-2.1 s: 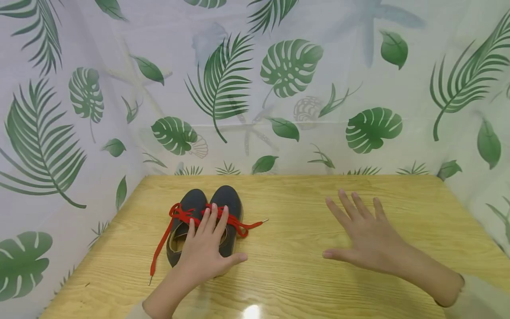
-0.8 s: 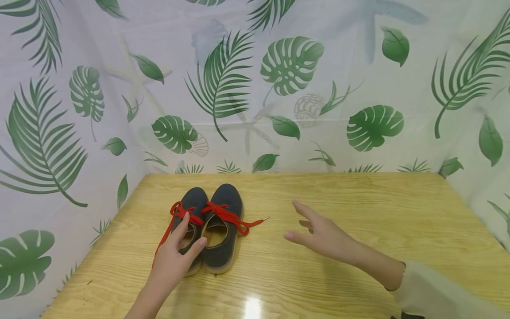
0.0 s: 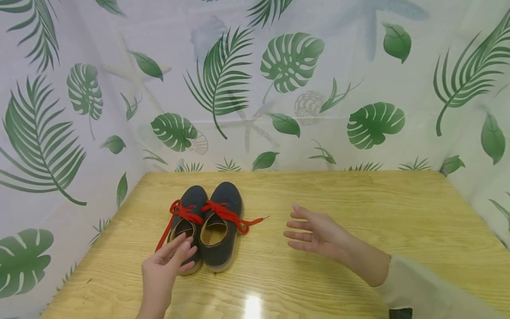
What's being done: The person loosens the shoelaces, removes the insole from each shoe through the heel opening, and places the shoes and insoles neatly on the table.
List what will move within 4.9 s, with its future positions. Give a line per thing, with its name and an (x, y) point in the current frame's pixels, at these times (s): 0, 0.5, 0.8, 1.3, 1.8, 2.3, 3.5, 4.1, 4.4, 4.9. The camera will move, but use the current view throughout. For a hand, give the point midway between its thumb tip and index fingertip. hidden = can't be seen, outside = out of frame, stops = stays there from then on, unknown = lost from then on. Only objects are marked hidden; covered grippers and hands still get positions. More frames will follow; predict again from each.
navy shoe with red laces: (221, 225) (221, 225) (221, 225) (221, 225) (223, 224) (224, 223) (240, 222) (248, 222) (251, 222) (259, 223)
red shoelace: (226, 214) (226, 214) (226, 214) (226, 214) (227, 212) (229, 211) (243, 209) (250, 207) (253, 207) (259, 207)
left hand: (201, 229) (206, 241) (207, 245) (211, 242) (217, 239) (222, 237) (238, 227) (244, 228) (250, 227) (258, 229)
right hand: (296, 206) (289, 211) (281, 215) (260, 227) (247, 223) (243, 227) (258, 226) (266, 226) (271, 226) (279, 227)

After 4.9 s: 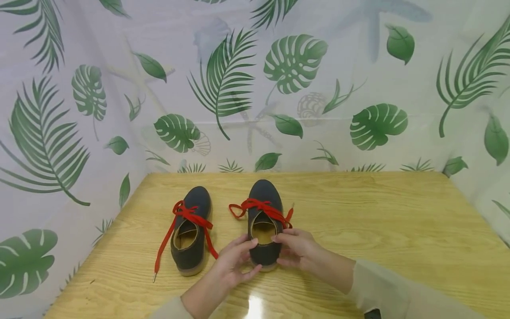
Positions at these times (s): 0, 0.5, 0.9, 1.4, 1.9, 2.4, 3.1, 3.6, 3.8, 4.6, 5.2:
navy shoe with red laces: (265, 223) (274, 226) (285, 229) (298, 233) (307, 237) (311, 240) stops
red shoelace: (263, 207) (271, 208) (281, 212) (294, 216) (303, 218) (307, 222) (309, 223) (309, 222) (309, 222) (305, 225) (320, 230)
left hand: (261, 230) (270, 232) (279, 237) (291, 242) (302, 246) (307, 250) (309, 251) (310, 251) (310, 251) (309, 237) (317, 233)
right hand: (282, 228) (291, 231) (301, 236) (312, 242) (324, 244) (329, 249) (328, 253) (325, 254) (326, 254) (333, 254) (333, 255)

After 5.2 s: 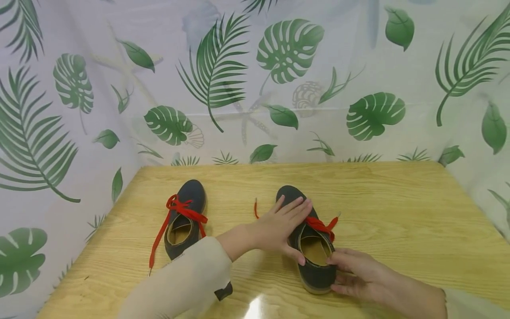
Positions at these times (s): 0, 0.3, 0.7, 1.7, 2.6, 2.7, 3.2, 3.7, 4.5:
navy shoe with red laces: (308, 237) (306, 240) (304, 244) (301, 245) (297, 246) stops
red shoelace: (315, 223) (311, 226) (304, 228) (299, 230) (295, 232) (296, 232) (289, 234) (282, 232) (284, 235)
left hand: (312, 226) (309, 225) (304, 225) (302, 228) (301, 228) (299, 230) (282, 227) (271, 217) (287, 235)
right hand: (328, 247) (329, 250) (332, 251) (338, 241) (343, 238) stops

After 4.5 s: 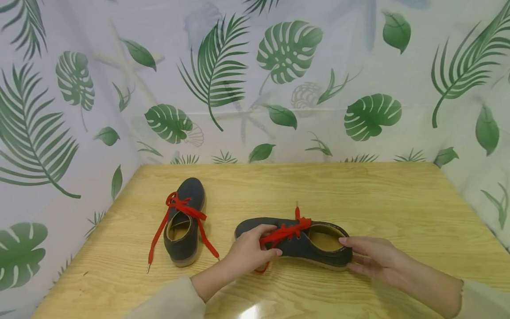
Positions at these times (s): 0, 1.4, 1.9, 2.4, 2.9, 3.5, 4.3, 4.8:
red shoelace: (282, 232) (274, 226) (275, 224) (272, 224) (268, 224) (266, 224) (265, 230) (264, 233)
left hand: (285, 232) (237, 209) (223, 195) (198, 190) (174, 187) (154, 189) unknown

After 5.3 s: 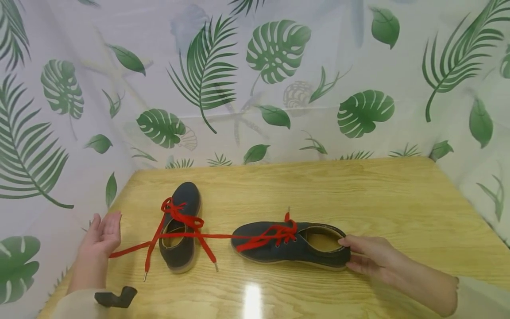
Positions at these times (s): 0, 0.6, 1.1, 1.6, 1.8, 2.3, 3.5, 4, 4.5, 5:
red shoelace: (261, 237) (261, 237) (261, 237) (261, 237) (261, 237) (261, 237) (275, 230) (263, 226) (251, 228) (242, 222)
left hand: (127, 205) (175, 193) (209, 195) (245, 200) (260, 205) (281, 203) (298, 200) (269, 171) (245, 162) (196, 147)

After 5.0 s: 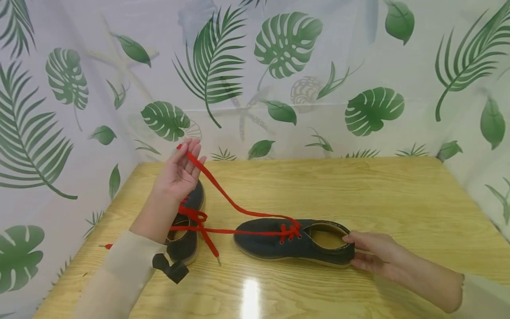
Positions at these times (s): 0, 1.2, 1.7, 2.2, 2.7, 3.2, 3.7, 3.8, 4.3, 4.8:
red shoelace: (252, 219) hidden hidden (247, 237) stops

